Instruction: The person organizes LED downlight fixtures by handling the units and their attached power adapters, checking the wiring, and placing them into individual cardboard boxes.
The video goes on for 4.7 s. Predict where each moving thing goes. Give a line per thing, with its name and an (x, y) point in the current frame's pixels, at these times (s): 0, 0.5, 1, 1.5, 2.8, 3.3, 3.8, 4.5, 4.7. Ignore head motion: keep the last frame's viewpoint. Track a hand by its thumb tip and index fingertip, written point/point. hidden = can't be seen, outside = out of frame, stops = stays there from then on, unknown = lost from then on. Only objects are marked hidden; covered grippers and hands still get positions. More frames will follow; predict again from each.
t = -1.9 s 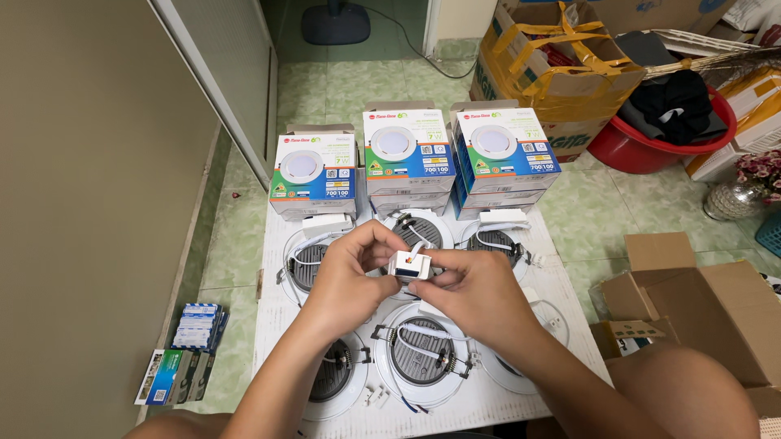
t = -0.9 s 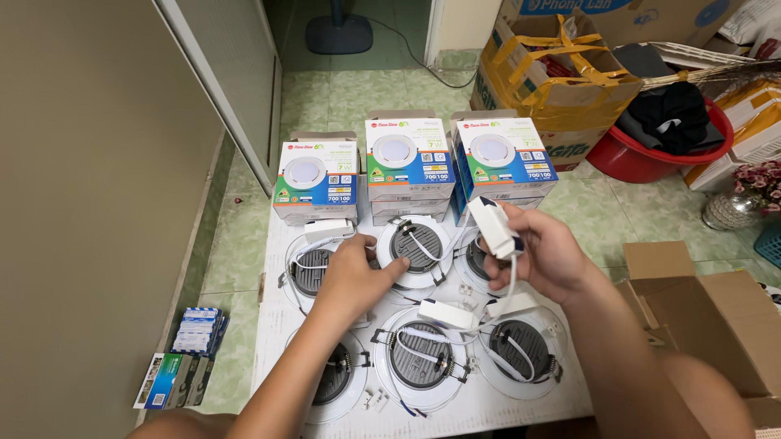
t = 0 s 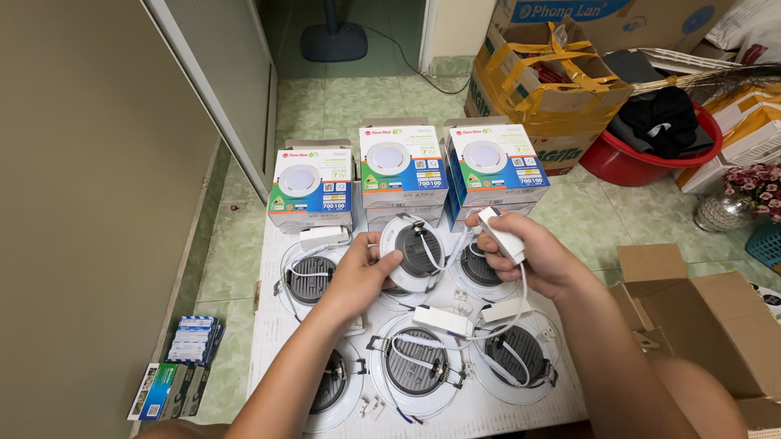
round white LED downlight with attached driver: (414, 251) (394, 259) (388, 263) (412, 293) (420, 259) (410, 239) (418, 252) (439, 256) (439, 258)
left hand: (402, 253)/(393, 244) (361, 212)/(386, 217) (402, 289)/(370, 234) (425, 333)/(395, 255) (426, 266)/(384, 228) (417, 272)/(375, 239) (402, 278)/(385, 238) (410, 282)/(418, 223) (409, 286)/(419, 226)
right hand: (491, 221)/(471, 221) (497, 235)/(471, 220) (513, 308)/(474, 214) (505, 239)/(468, 247) (479, 229)/(458, 211) (456, 243)/(468, 194) (477, 243)/(466, 189) (478, 249)/(480, 181) (473, 261)/(469, 195)

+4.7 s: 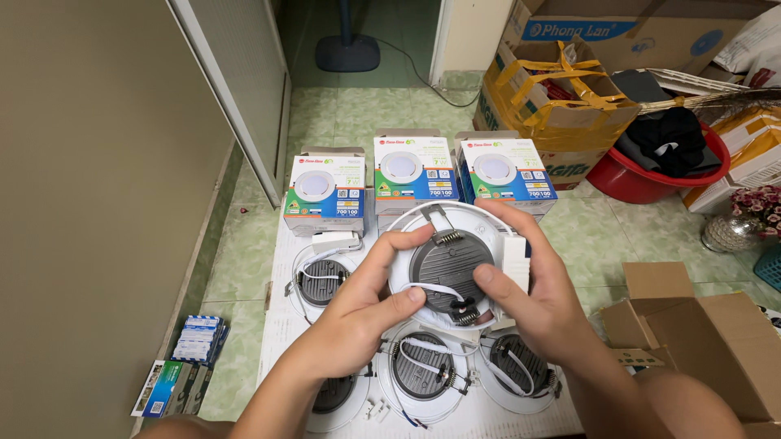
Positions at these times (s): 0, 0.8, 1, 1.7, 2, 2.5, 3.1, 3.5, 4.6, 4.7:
round white LED downlight with attached driver: (450, 265) (450, 269) (451, 259) (460, 248) (454, 251) (414, 303) (408, 332) (406, 328) (442, 265) (446, 261)
left hand: (421, 290)/(431, 234) (416, 292)/(408, 217) (423, 275)/(401, 213) (417, 258)/(396, 216) (400, 249)/(374, 210) (372, 243)/(385, 235) (416, 280)/(419, 276) (395, 281)/(400, 276) (398, 258)/(392, 258) (395, 255)/(399, 249)
right hand: (483, 269)/(480, 205) (474, 284)/(480, 198) (470, 272)/(487, 190) (478, 262)/(499, 192) (470, 265)/(490, 194) (431, 319)/(434, 226) (424, 346)/(434, 243) (423, 342)/(433, 240) (464, 283)/(468, 230) (469, 278)/(477, 223)

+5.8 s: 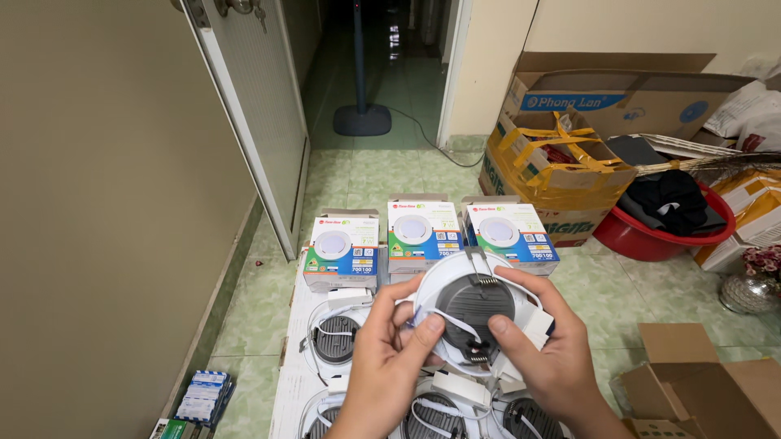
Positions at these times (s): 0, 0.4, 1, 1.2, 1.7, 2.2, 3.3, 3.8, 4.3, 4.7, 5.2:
round white LED downlight with attached driver: (473, 310) (471, 301) (470, 304) (473, 301) (474, 308) (470, 312) (487, 289) (492, 288) (528, 264) (547, 264) (544, 266)
left hand: (439, 320)/(428, 284) (443, 320)/(429, 270) (435, 320)/(418, 313) (439, 320)/(402, 269) (427, 317)/(426, 273) (426, 322)/(429, 285) (449, 325)/(439, 308) (455, 328)/(427, 289) (330, 246)/(304, 235) (333, 232)/(310, 250) (328, 238)/(308, 245)
right hand: (495, 319)/(499, 273) (500, 308)/(512, 277) (499, 318)/(506, 281) (499, 315)/(511, 278) (504, 327)/(518, 286) (503, 326)/(512, 286) (507, 309)/(531, 274) (510, 302)/(535, 268) (549, 280)/(573, 252) (571, 276)/(591, 247) (569, 278)/(587, 248)

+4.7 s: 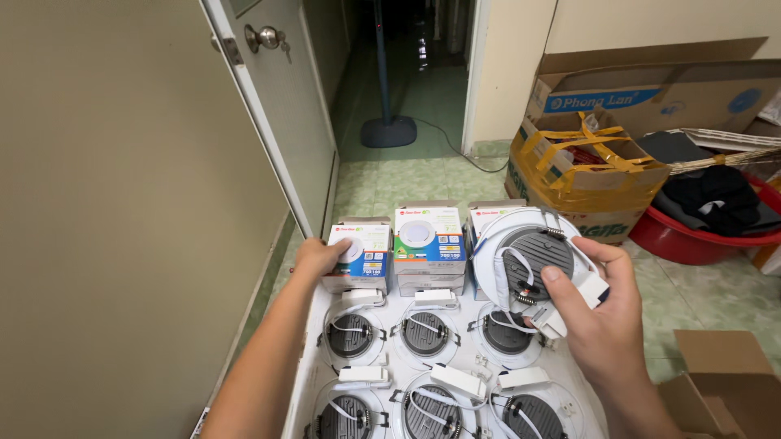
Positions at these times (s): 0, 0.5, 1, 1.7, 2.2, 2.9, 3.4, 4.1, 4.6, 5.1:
round white LED downlight with attached driver: (532, 261) (528, 263) (509, 269) (466, 305) (454, 309) (460, 316) (462, 325) (466, 330) (463, 340) (466, 341)
white, blue and green downlight carton: (358, 250) (352, 251) (353, 276) (462, 416) (461, 423) (452, 412) (458, 415) (472, 421) (479, 425) (483, 430)
left hand: (351, 238)/(332, 255) (345, 243)/(329, 251) (326, 266)/(318, 212) (467, 400)/(422, 312) (457, 373)/(430, 302) (434, 352)/(404, 336) (429, 358)/(393, 329) (433, 367)/(423, 339) (437, 376)/(389, 356) (440, 373)/(380, 353)
right hand: (552, 271)/(575, 245) (549, 273)/(570, 246) (532, 278)/(544, 248) (494, 315)/(501, 276) (471, 326)/(490, 284) (479, 340)/(497, 290) (476, 354)/(495, 300) (477, 362)/(500, 299) (470, 388)/(493, 311) (473, 397)/(498, 312)

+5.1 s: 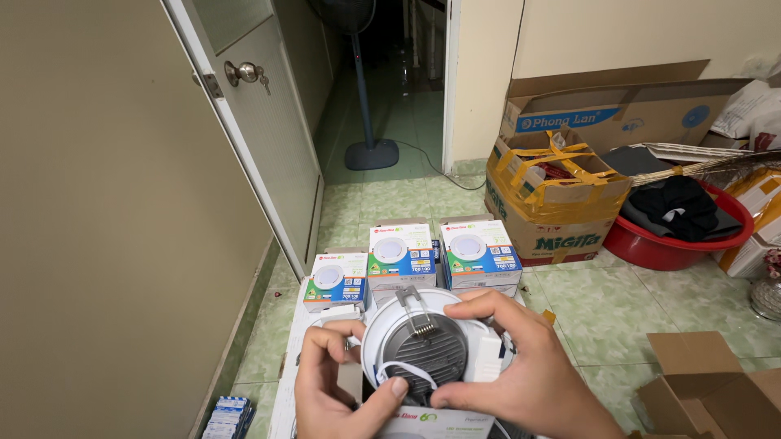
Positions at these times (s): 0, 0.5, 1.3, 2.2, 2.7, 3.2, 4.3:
white, blue and green downlight carton: (430, 426) (433, 420) (417, 399) (402, 379) (403, 383) (405, 392) (433, 355)
left hand: (399, 380)/(343, 364) (414, 377)/(352, 347) (392, 342)/(335, 327) (392, 336)/(347, 313) (375, 326)/(343, 311) (383, 333)/(354, 314) (421, 373)/(421, 328)
right hand: (431, 400)/(450, 318) (440, 393)/(454, 319) (444, 375)/(444, 298) (448, 373)/(448, 306) (446, 390)/(448, 316) (442, 412)/(433, 327) (488, 344)/(482, 296)

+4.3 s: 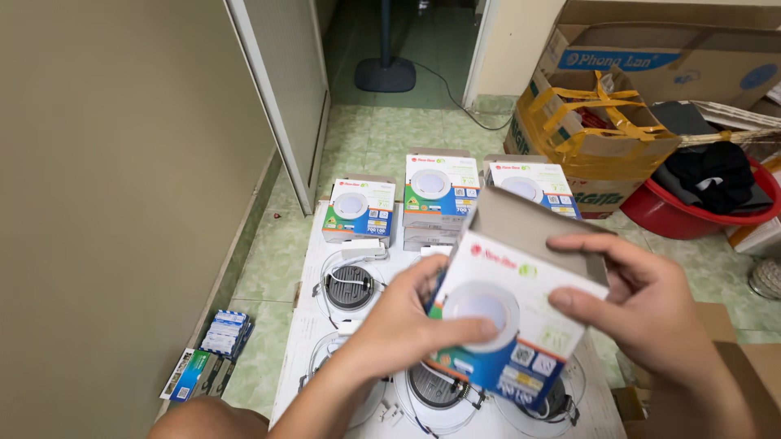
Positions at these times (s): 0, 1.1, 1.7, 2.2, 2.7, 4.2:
white, blue and green downlight carton: (510, 315) (367, 279) (370, 275) (374, 276) (372, 266) (372, 266)
small white wire connector: hidden (486, 318) (476, 322) (490, 285) (490, 277) (492, 275)
left hand: (491, 332)/(481, 279) (354, 255)/(345, 250) (351, 251)/(338, 244) (349, 236)/(340, 222) (484, 288)/(490, 259) (484, 285)/(486, 265)
right hand: (558, 305)/(554, 250) (508, 314)/(479, 313) (491, 330)/(477, 322) (493, 301)/(485, 278) (493, 293)/(488, 265) (494, 295)/(499, 267)

